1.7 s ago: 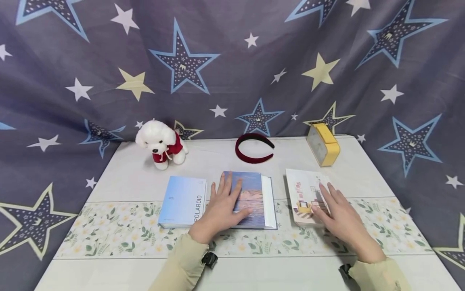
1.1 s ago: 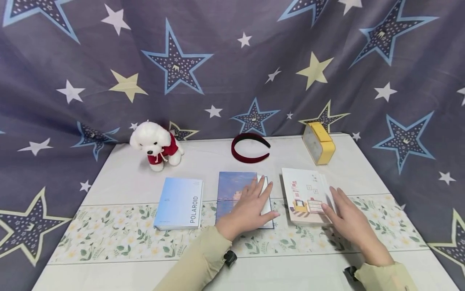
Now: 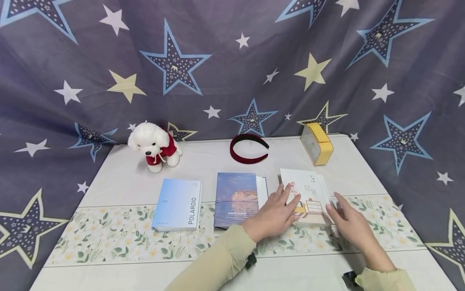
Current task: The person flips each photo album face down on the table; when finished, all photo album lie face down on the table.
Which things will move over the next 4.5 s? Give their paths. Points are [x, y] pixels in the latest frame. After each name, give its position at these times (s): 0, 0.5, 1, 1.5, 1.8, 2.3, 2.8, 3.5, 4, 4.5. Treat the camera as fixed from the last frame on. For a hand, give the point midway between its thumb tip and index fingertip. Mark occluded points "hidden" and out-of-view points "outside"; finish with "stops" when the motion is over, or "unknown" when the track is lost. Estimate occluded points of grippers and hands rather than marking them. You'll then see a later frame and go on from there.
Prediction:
right hand: [326, 199] [329, 195] [333, 194] [333, 195] [334, 194] [334, 192] [333, 194] [338, 193] stops

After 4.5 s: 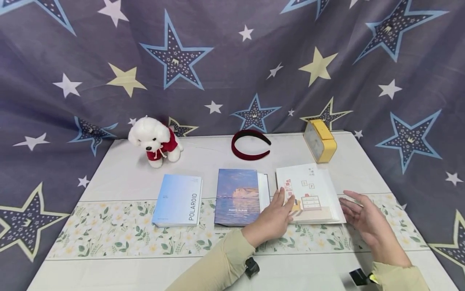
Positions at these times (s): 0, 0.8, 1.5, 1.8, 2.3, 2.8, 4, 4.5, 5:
white illustrated photo album: [307, 194] [307, 191] [301, 189] [294, 189] [292, 191] [302, 191] stops
left hand: [289, 206] [297, 204] [296, 189] [293, 187] [291, 190] [290, 190] [289, 202] [292, 209] [290, 208]
right hand: [340, 190] [325, 190] [309, 195] [300, 200] [293, 205] [301, 203] [312, 203] [314, 204] [308, 204]

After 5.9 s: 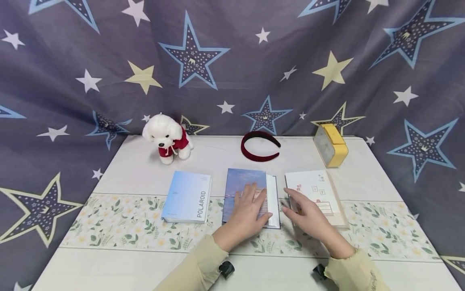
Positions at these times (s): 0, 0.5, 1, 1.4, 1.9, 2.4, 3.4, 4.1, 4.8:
purple seascape photo album: [251, 198] [251, 198] [251, 198] [251, 198] [252, 199] [251, 196] [246, 190] [238, 189] [231, 189]
left hand: [264, 201] [251, 202] unknown
right hand: [278, 198] [267, 196] [264, 194] [270, 194] [274, 192] [273, 190] [268, 187] [255, 189] [242, 206]

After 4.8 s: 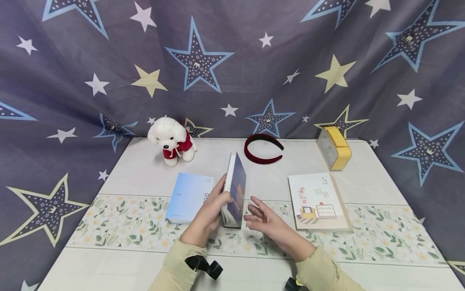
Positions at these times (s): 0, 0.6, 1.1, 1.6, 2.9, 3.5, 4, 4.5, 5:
purple seascape photo album: [234, 190] [242, 187] [248, 187] [254, 189] [253, 194] stops
left hand: [226, 184] [224, 182] [228, 181] [234, 186] [233, 198] [233, 200] [233, 202] [234, 206] [231, 197]
right hand: [245, 207] [252, 205] [260, 197] [266, 199] [266, 205] [265, 207] [265, 208] [264, 210] [253, 208]

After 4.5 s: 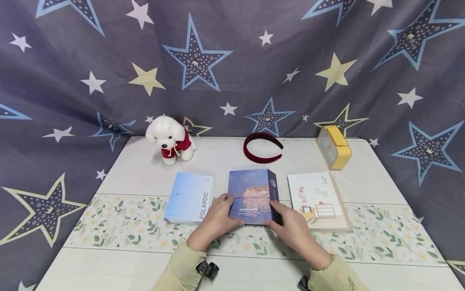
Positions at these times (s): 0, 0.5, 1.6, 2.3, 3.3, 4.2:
left hand: [233, 206] [230, 197] [185, 191] [183, 193] [182, 191] [191, 189]
right hand: [263, 209] [253, 208] [210, 212] [203, 212] [211, 201] [212, 198]

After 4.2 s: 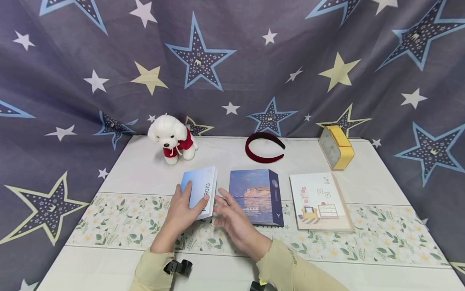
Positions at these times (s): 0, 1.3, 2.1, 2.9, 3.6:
left hand: [193, 188] [201, 190] [190, 184] [177, 183] [180, 196]
right hand: [214, 197] [208, 198] [200, 207] stops

